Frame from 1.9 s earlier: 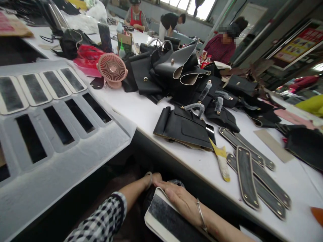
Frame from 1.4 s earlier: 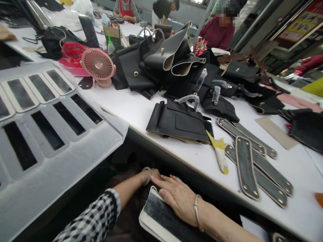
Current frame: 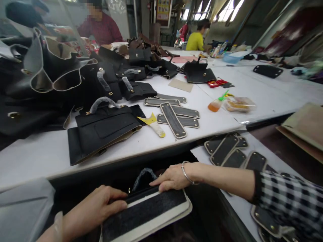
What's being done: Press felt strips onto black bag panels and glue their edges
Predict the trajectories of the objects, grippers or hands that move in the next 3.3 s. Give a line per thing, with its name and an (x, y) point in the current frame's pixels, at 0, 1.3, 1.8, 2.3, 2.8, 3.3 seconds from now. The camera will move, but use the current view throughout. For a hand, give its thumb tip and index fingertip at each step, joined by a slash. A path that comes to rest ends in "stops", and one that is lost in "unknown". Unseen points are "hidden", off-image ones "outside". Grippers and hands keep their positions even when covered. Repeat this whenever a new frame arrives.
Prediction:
black handbag with white-edged felt base: (145, 214) (140, 208) (142, 206) (141, 205) (143, 221) (145, 221)
left hand: (127, 203)/(126, 211) (173, 206)/(170, 208) (173, 203)/(170, 206) (177, 204)/(172, 207) (174, 208)/(171, 210) (165, 217)/(168, 221)

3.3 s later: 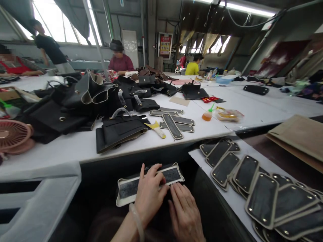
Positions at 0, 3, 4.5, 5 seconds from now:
black handbag with white-edged felt base: (149, 186) (150, 185) (165, 177) (159, 177)
left hand: (164, 185)/(165, 186) (124, 203)/(125, 201) (190, 180)/(194, 175) unknown
right hand: (172, 202)/(171, 187) (149, 216)/(144, 199) unknown

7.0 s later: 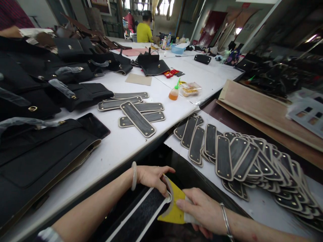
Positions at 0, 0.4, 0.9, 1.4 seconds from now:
yellow notched scraper tool: (177, 207) (175, 208) (173, 209) (164, 211)
left hand: (168, 205)/(176, 174) (168, 204)/(175, 173) (165, 203)/(175, 171) (164, 190)/(172, 169)
right hand: (178, 201)/(181, 209) (175, 203)/(178, 211) (171, 205)/(176, 214) (159, 202)/(164, 217)

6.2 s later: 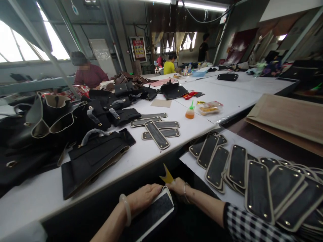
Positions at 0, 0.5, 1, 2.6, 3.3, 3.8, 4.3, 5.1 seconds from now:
black handbag with white-edged felt base: (149, 218) (151, 211) (152, 208) (133, 223) (138, 227) (133, 229) (132, 231) outside
yellow notched scraper tool: (169, 179) (178, 187) (173, 181) (175, 192) (174, 182) (162, 187) (149, 192) (94, 225)
left hand: (163, 186)/(166, 198) (162, 186)/(160, 173) (162, 184)/(166, 178) (124, 193)/(131, 186) unknown
right hand: (167, 181)/(172, 187) (172, 184)/(179, 185) (160, 173)/(169, 175) (166, 174)/(175, 190) (165, 184)/(165, 186) unknown

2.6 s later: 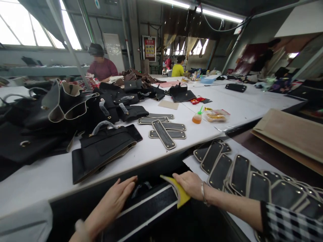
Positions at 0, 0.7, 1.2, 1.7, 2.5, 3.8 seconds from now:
black handbag with white-edged felt base: (141, 214) (142, 219) (142, 217) (139, 220) (126, 228) (118, 231)
yellow notched scraper tool: (181, 191) (180, 181) (168, 184) (156, 187) (103, 210) (111, 209)
right hand: (173, 172)/(180, 189) (172, 182)/(170, 184) unknown

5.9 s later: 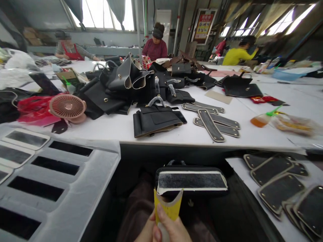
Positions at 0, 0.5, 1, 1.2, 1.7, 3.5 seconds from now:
yellow notched scraper tool: (168, 212) (164, 204) (163, 200) (164, 202) (168, 201) (199, 129)
right hand: (161, 204)/(152, 219) (158, 196)/(148, 208) (159, 192)/(147, 205) (159, 192)/(147, 207) (162, 190)/(148, 210) (194, 125)/(197, 123)

